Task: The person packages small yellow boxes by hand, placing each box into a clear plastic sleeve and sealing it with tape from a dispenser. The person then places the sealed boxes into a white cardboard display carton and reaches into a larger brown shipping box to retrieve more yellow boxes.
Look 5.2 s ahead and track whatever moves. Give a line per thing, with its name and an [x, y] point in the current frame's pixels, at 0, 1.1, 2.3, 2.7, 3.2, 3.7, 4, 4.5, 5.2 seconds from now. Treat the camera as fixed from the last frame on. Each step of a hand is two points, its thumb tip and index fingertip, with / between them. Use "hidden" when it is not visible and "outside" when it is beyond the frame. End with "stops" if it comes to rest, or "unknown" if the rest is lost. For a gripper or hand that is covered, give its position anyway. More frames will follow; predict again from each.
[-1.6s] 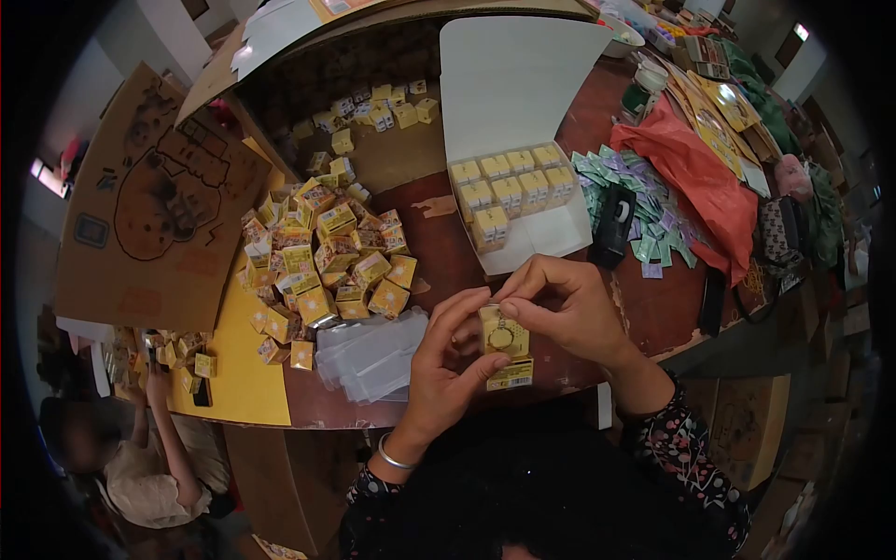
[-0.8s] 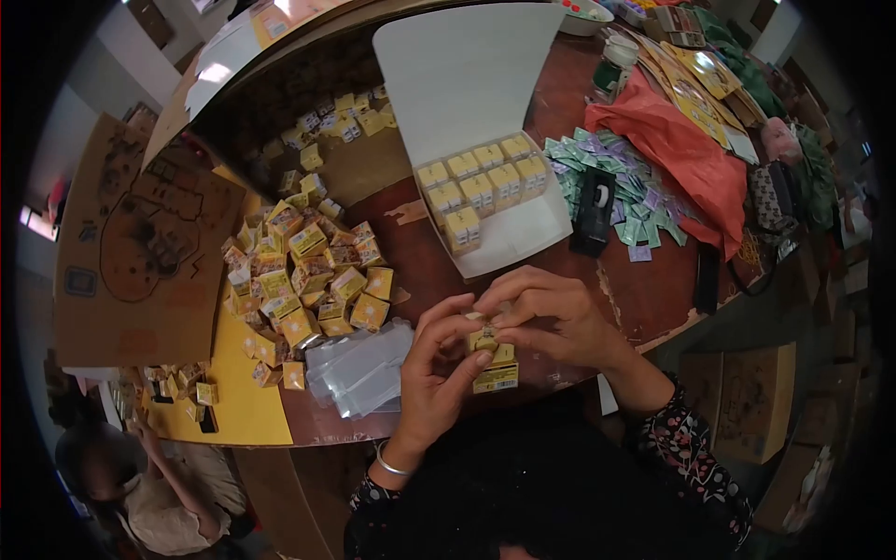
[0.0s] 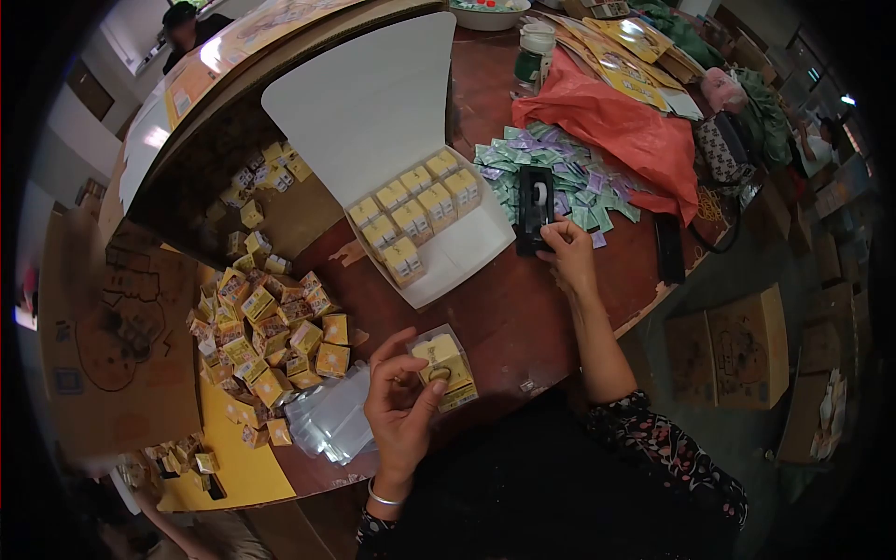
clear plastic case packed with yellow box and keychain: [445, 368] [433, 355] [428, 353] [425, 354] [443, 243] [427, 243] stops
clear plastic sleeve: hidden hidden hidden hidden hidden hidden [341, 404] [333, 416] [384, 418]
left hand: [443, 381]/[423, 362] [437, 384]/[416, 368] [449, 386]/[436, 372] [458, 393]/[470, 387] [459, 361]/[453, 317] [420, 387]/[408, 358] [344, 426]/[316, 400] [332, 423]/[315, 411] [390, 418]/[361, 383]
right hand: [543, 226]/[541, 231] [534, 269]/[537, 271] [451, 372]/[427, 348] [469, 340]/[438, 307] [464, 252]/[445, 217] [441, 263]/[413, 237] [426, 311]/[408, 292] [367, 408]/[342, 383] [396, 407]/[375, 379]

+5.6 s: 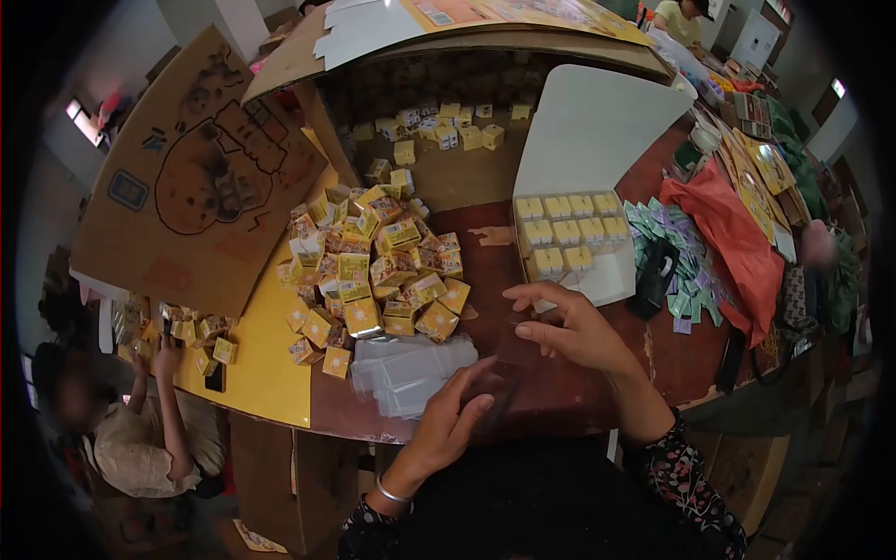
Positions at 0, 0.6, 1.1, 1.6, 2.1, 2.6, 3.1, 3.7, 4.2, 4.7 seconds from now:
clear plastic sleeve: [501, 367] [390, 378] [399, 391] [501, 405] [476, 394] [504, 354] [531, 341] [535, 363] [542, 372] [545, 374]
small yellow printed box: [424, 290] [424, 290] [470, 294] [532, 349] [530, 388] [566, 323] [532, 354] [531, 364] [538, 374] [540, 376]
left hand: [490, 394]/[490, 358] [370, 403]/[369, 366] [399, 398]/[383, 362] [463, 392]/[503, 361] [444, 363]/[502, 361] [516, 389]/[503, 338] [524, 389]/[500, 334] [526, 381]/[517, 350] [533, 386]/[526, 358] [536, 389]/[531, 349]
right hand: [518, 327]/[512, 309] [441, 298]/[430, 276] [474, 297]/[468, 272] [543, 368]/[541, 328] [561, 397]/[556, 373] [587, 356]/[605, 315] [554, 372]/[555, 345] [546, 380]/[546, 342] [547, 378]/[565, 363] [551, 369]/[554, 361]

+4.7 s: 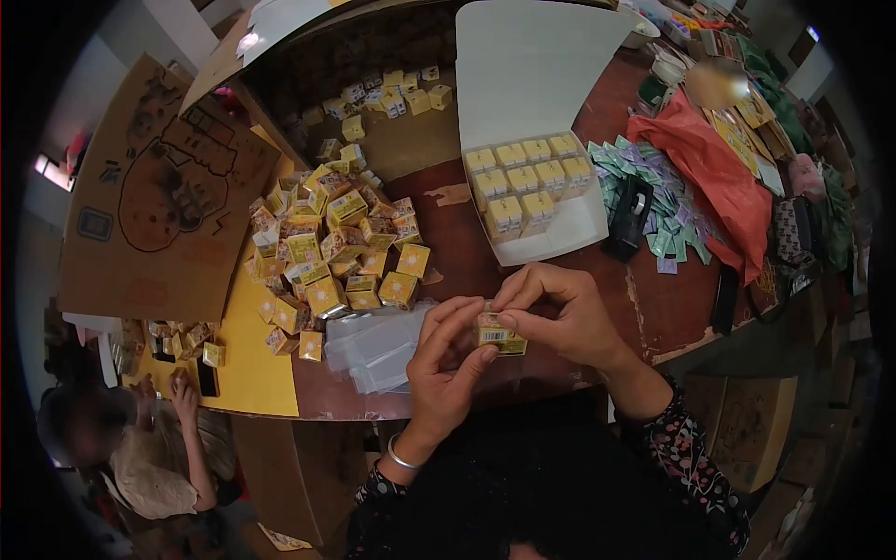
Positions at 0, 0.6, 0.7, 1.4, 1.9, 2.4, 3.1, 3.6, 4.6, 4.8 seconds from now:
clear plastic sleeve: [500, 330] [520, 328] [509, 321] [521, 318] [512, 309] [508, 308] [509, 317] [460, 284] [360, 318] [359, 317]
small yellow printed box: [500, 333] [521, 331] [512, 320] [522, 317] [514, 307] [508, 304] [511, 314] [484, 290] [364, 328] [369, 329]
yellow and white toy keychain: hidden hidden hidden hidden hidden hidden hidden hidden [353, 135] [375, 171]
left hand: [493, 347]/[481, 304] [503, 344]/[498, 323] [504, 340]/[494, 323] [514, 342]/[507, 324] [512, 335]/[504, 319] [516, 340]/[515, 333] [522, 348]/[528, 338] [459, 333]/[438, 273] [359, 347]/[349, 302] [347, 351]/[353, 292]
right hand: [505, 323]/[508, 315] [540, 332]/[536, 316] [608, 264]/[605, 247] [637, 235]/[631, 242] [631, 251]/[633, 251] [534, 329]/[525, 317] [535, 326]/[511, 290] [476, 306]/[489, 252] [361, 150]/[344, 126] [395, 197]/[364, 150]

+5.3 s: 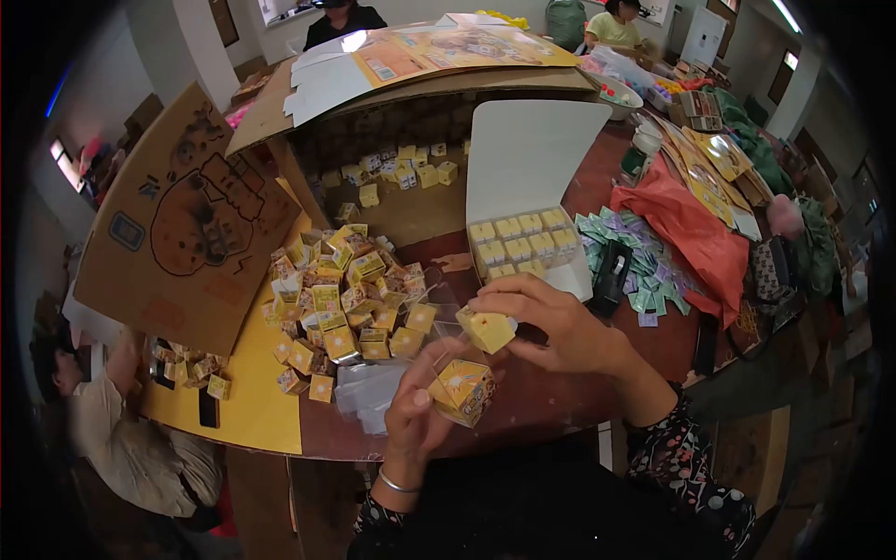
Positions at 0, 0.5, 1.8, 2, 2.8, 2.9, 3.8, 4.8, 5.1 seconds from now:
clear plastic sleeve: [455, 381] [483, 399] [460, 373] [473, 378] [516, 343] [511, 344] [522, 354] [528, 367] [521, 365]
small yellow printed box: [461, 391] [486, 410] [466, 381] [481, 387] [519, 346] [514, 346] [522, 359] [534, 386] [526, 387]
yellow and white toy keychain: [487, 328] [524, 362] [486, 309] [506, 318] [534, 273] [524, 284] [528, 302] [526, 359] [518, 354]
left hand: [422, 395]/[458, 341] [443, 419]/[489, 368] [416, 386]/[452, 328] [424, 396]/[465, 332] [521, 368]/[506, 320] [516, 367]/[497, 319] [524, 372]/[495, 345] [524, 385]/[510, 345] [515, 381]/[495, 342]
right hand: [508, 343]/[479, 307] [537, 363]/[495, 340] [528, 332]/[497, 292] [528, 342]/[498, 304] [533, 302]/[554, 254] [525, 314]/[538, 269] [529, 315]/[533, 279] [527, 362]/[530, 328] [520, 367]/[540, 348]

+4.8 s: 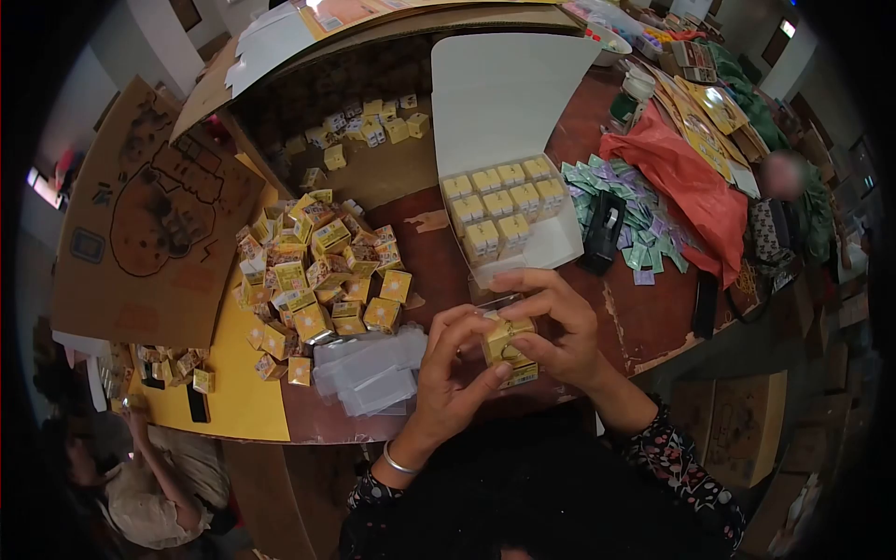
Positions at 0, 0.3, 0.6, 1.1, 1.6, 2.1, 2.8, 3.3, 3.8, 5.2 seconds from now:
clear plastic sleeve: [511, 349] [502, 347] [499, 354] [504, 357] [500, 354] [492, 341] [494, 347] [498, 351] [493, 340] [517, 339]
small yellow printed box: [518, 370] [509, 373] [503, 375] [507, 384] [503, 376] [500, 364] [498, 371] [502, 376] [498, 363] [515, 365]
yellow and white toy keychain: [508, 339] [498, 335] [494, 342] [503, 348] [499, 341] [489, 328] [491, 334] [497, 339] [492, 328] [516, 328]
left hand: [507, 368]/[489, 323] [496, 366]/[470, 321] [496, 363]/[481, 319] [502, 372]/[478, 308] [496, 358]/[484, 309] [492, 354]/[474, 304] [489, 354]/[477, 318] [496, 359]/[489, 312] [492, 351]/[483, 311] [504, 350]/[497, 332]
right hand: [509, 342]/[511, 303] [501, 349]/[523, 327] [499, 348]/[510, 329] [508, 326]/[518, 318] [507, 322]/[515, 320] [506, 317]/[504, 311] [509, 330]/[508, 321] [512, 326]/[516, 319] [516, 312]/[506, 306] [615, 247]/[611, 252]

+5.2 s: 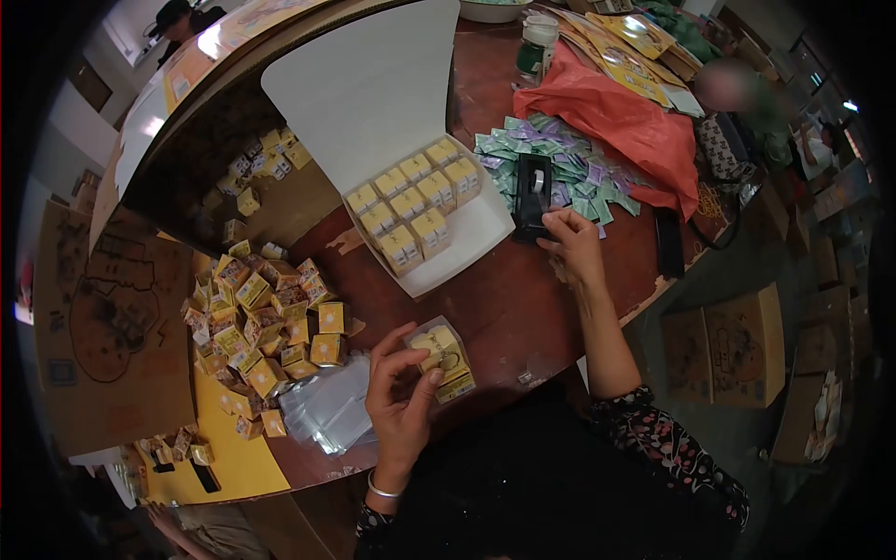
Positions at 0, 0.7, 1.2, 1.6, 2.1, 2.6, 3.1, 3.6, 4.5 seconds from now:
clear plastic sleeve: [441, 360] [424, 345] [417, 345] [436, 356] [421, 343] [469, 231] [452, 214] [433, 223] [433, 223]
small yellow printed box: [452, 382] [441, 363] [447, 370] [451, 376] [411, 356] [452, 232] hidden hidden hidden
yellow and white toy keychain: [437, 349] [420, 337] [417, 341] [430, 341] [428, 337] [484, 226] [450, 210] [433, 217] [433, 217]
left hand: [437, 369]/[423, 353] [429, 367]/[417, 351] [439, 368]/[433, 354] [444, 369]/[426, 346] [438, 366]/[439, 365] [459, 358]/[472, 327] [452, 349]/[438, 306] [337, 414]/[313, 389] [322, 412]/[311, 410]
right hand: [547, 212]/[546, 219] [535, 264]/[534, 265] [447, 351]/[437, 337] [445, 355]/[438, 338] [480, 304]/[449, 280] [498, 247]/[502, 195] [466, 224]/[446, 201] [432, 282]/[418, 265] [364, 396]/[344, 383]

